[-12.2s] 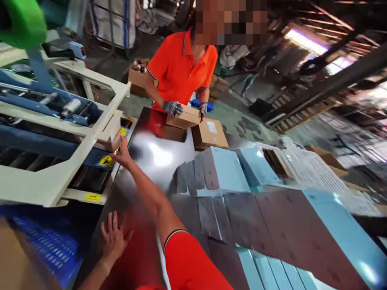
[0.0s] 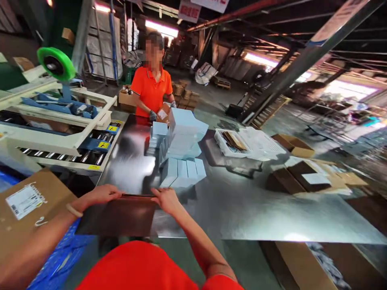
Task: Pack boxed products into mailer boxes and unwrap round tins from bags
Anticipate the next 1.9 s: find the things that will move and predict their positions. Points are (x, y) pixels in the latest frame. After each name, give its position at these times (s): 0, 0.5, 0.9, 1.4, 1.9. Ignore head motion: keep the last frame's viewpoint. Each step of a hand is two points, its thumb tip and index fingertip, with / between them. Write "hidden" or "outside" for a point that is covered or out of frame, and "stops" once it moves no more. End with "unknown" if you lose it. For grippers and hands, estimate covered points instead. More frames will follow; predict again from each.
brown cardboard mailer box: (127, 214) (139, 186) (140, 203) (143, 191) (125, 187)
left hand: (122, 193)/(123, 195) (141, 164)/(141, 167) (142, 195)/(138, 192) (144, 184)/(139, 170) (115, 196)/(110, 178)
right hand: (150, 199)/(148, 193) (142, 209)/(140, 212) unknown

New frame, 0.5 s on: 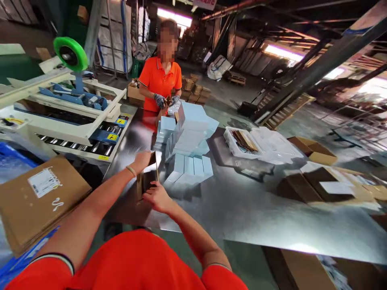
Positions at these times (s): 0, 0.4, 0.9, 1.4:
brown cardboard mailer box: (147, 179) (147, 195) (150, 184) (133, 179)
left hand: (149, 158)/(149, 161) (149, 187)/(146, 185) (151, 178)/(147, 164) (123, 186)/(119, 169)

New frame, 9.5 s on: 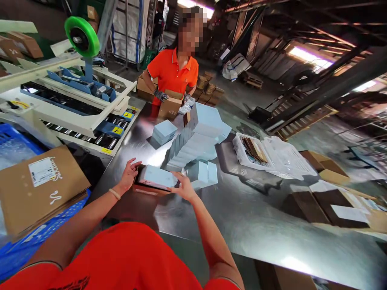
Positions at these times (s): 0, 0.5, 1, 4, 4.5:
brown cardboard mailer box: (41, 187) (41, 187) (41, 187) (131, 206) (135, 207)
left hand: (139, 170)/(135, 159) (149, 185)/(143, 183) (145, 181)/(140, 172) (138, 175)/(133, 180) (145, 182)/(144, 183)
right hand: (165, 186)/(167, 173) (159, 186)/(158, 184) (155, 205)/(159, 181) (164, 190)/(157, 183) (147, 208)/(143, 207)

